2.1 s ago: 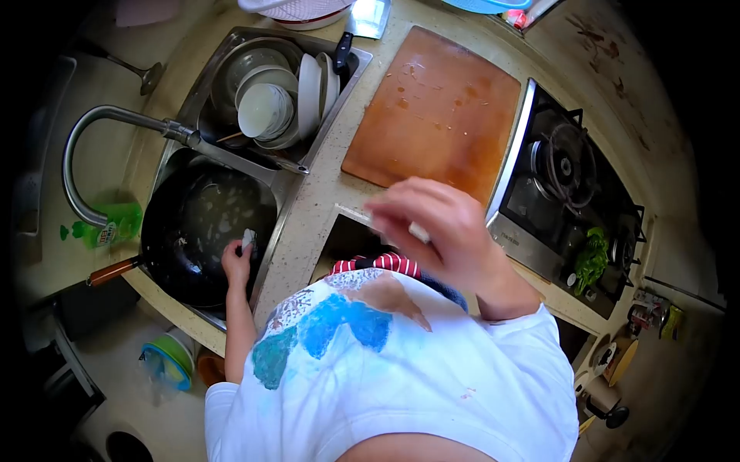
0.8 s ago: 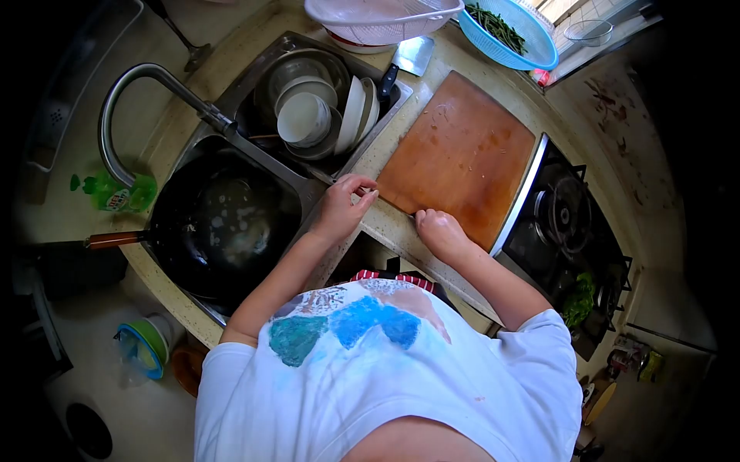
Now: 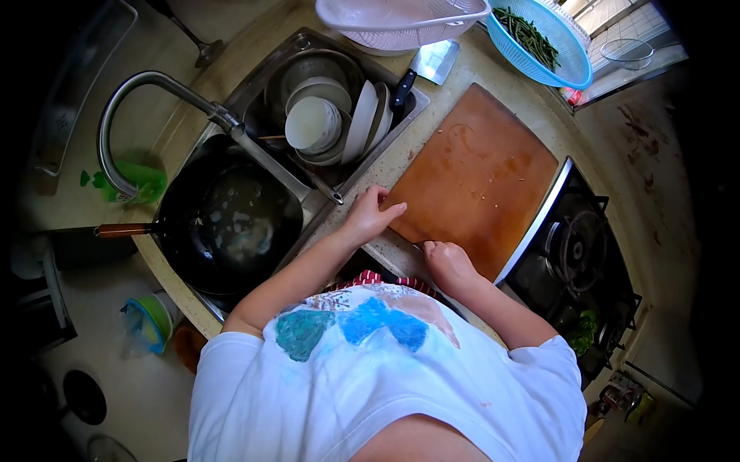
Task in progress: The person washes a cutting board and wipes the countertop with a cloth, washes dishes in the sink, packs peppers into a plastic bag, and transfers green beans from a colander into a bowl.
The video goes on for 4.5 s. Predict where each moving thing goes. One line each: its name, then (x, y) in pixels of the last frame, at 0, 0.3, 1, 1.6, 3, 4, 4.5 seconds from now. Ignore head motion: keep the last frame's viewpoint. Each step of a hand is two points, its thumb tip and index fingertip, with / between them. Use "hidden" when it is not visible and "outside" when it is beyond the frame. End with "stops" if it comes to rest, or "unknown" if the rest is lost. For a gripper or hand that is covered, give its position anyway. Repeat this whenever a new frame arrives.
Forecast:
wooden cutting board: (474, 182) (479, 187) (441, 222) (447, 224) (423, 246) (422, 248) (415, 243)
left hand: (401, 205)/(388, 196) (399, 205)/(390, 196) (391, 220)/(383, 204) (410, 150)/(408, 151) (368, 262)/(376, 261) (382, 262)/(386, 262) (389, 263)/(385, 260)
right hand: (434, 258)/(433, 255) (425, 258)/(426, 256) (416, 275)/(417, 272) (419, 293)/(414, 279) (409, 281)/(410, 278) (401, 284)/(402, 273) (394, 284)/(399, 273)

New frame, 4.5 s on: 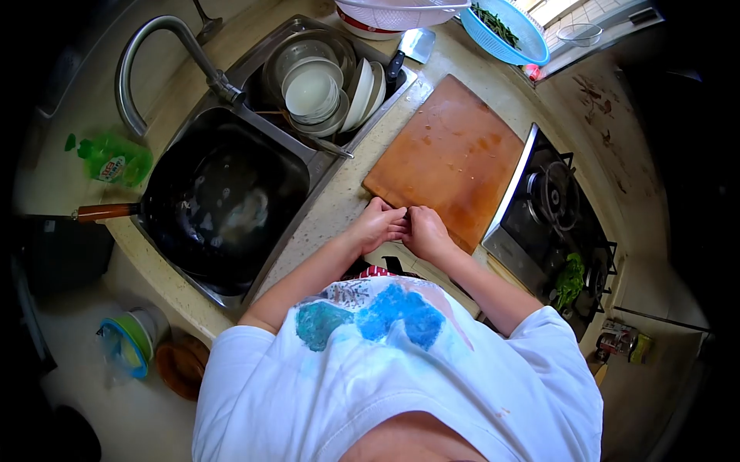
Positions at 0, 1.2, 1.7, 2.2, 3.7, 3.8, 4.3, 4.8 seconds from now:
wooden cutting board: (447, 159) (444, 153) (444, 152) (451, 151) (433, 134) (412, 142) (194, 299) (158, 320)
left hand: (403, 208)/(396, 209) (376, 193)/(375, 186) (369, 185)/(361, 171) (381, 171)/(367, 156) (406, 141)/(407, 118) (369, 166)/(369, 139) (149, 386)/(118, 348) (140, 394)/(108, 360)
right hand: (406, 233)/(409, 222) (407, 228)/(407, 211) (418, 216)/(417, 210) (411, 208)/(413, 207) (499, 159)/(482, 152) (496, 159)/(479, 151) (314, 225)/(301, 219) (228, 270)/(224, 287)

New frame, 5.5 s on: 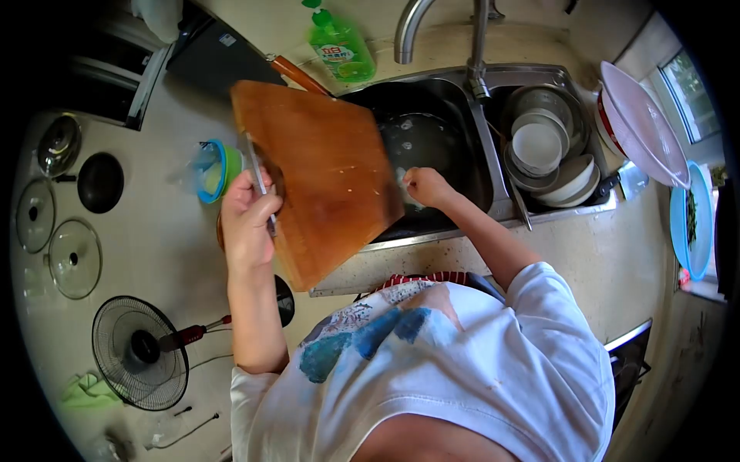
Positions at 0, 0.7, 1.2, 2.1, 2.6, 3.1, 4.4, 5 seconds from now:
wooden cutting board: (324, 176) (365, 132) (357, 143) (370, 135) (368, 128) (382, 145) (357, 149) (356, 146)
white and blue dishcloth: (407, 187) (353, 140) (395, 128) (437, 181) (339, 179) (423, 216) (426, 161) (415, 133)
left hand: (278, 198)/(268, 184) (326, 151)/(320, 133) (335, 157)/(313, 114) (339, 132)/(319, 96) (321, 113)/(323, 95) (360, 146)/(318, 95) (303, 154)/(288, 119) (302, 150)/(286, 118)
right hand: (407, 195)/(402, 192) (354, 168)/(354, 139) (392, 129)/(392, 115) (428, 150)/(431, 152) (344, 196)/(341, 184) (418, 218)/(421, 215) (422, 170)/(425, 159) (417, 141)/(419, 129)

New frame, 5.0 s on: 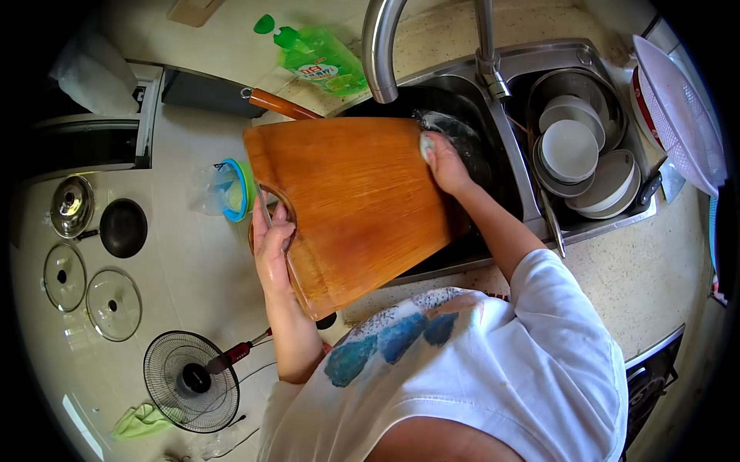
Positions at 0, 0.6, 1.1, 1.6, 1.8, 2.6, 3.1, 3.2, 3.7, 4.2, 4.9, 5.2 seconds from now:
wooden cutting board: (353, 202) (351, 201) (382, 214) (375, 218) (367, 212) (416, 226) (366, 239) (356, 239) (316, 228) (347, 212) (342, 208) (347, 204)
white and blue dishcloth: (427, 147) (372, 138) (461, 175) (445, 244) (434, 223) hidden hidden hidden (481, 228) (449, 243) (421, 183) (430, 169)
left hand: (291, 227)/(269, 182) (291, 223)/(268, 181) (317, 222)/(296, 182) (317, 209)/(305, 173) (315, 197)/(306, 161) (344, 169)/(352, 129) (461, 242)/(466, 229) (471, 241)/(477, 224) (480, 227)/(482, 207) (436, 242)/(442, 237) (413, 190)/(403, 175) (435, 173)/(436, 168)
right hand: (432, 153)/(432, 137) (371, 141)/(373, 126) (454, 178)/(465, 175) (441, 252)/(451, 239) (438, 244)/(437, 217) (385, 202)/(379, 152) (318, 218)/(333, 196) (314, 226)/(333, 203) (334, 228)/(330, 199) (368, 180)/(358, 170) (341, 188)/(368, 196) (350, 182)/(374, 193)

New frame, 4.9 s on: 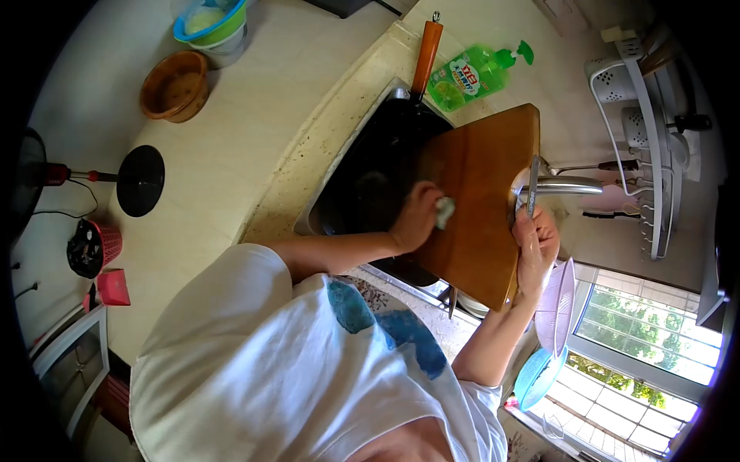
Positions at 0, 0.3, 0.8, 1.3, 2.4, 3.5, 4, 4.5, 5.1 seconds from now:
wooden cutting board: (476, 202) (472, 202) (479, 229) (484, 215) (479, 203) (477, 207) (480, 207) (451, 196) (391, 190)
white and blue dishcloth: (443, 210) (415, 195) (500, 157) (490, 164) (419, 167) (412, 215) (463, 139) (392, 195) (366, 171)
left hand: (430, 207)/(438, 194) (418, 202)/(416, 197) (508, 198)/(520, 165) (489, 185)/(494, 160) (418, 181)/(422, 164) (413, 223)/(419, 217) (456, 143)/(467, 126) (389, 196)/(389, 185) (333, 200)/(341, 193)
right hand: (522, 212)/(522, 229) (520, 212)/(519, 228) (538, 206)/(519, 220) (551, 209)/(527, 209) (540, 208)/(526, 221) (543, 208)/(529, 221) (543, 208)/(529, 221) (474, 200)/(472, 203) (335, 162)/(345, 170)

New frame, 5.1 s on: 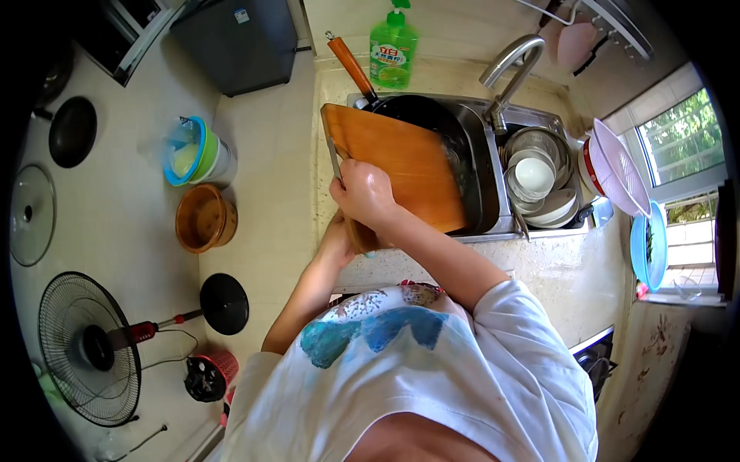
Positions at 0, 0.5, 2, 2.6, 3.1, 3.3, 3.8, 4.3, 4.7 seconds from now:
white and blue dishcloth: (366, 171) (307, 165) (444, 165) (446, 191) (441, 228) (383, 261) (418, 268) (536, 286) (546, 276)
left hand: (360, 208)/(365, 200) (313, 165)/(311, 153) (444, 151)/(450, 166) (453, 179)/(448, 173) (437, 223)/(442, 205) (385, 270)/(386, 247) (453, 298)/(445, 270) (533, 321)/(538, 302) (544, 313)/(552, 284)
right hand: (338, 180)/(350, 180) (329, 180)/(338, 177) (463, 144)/(451, 157) (452, 205)/(460, 197) (484, 234)/(490, 224) (496, 282)/(500, 270) (510, 399)/(510, 394) (514, 418)/(514, 415) (530, 401)/(528, 399)

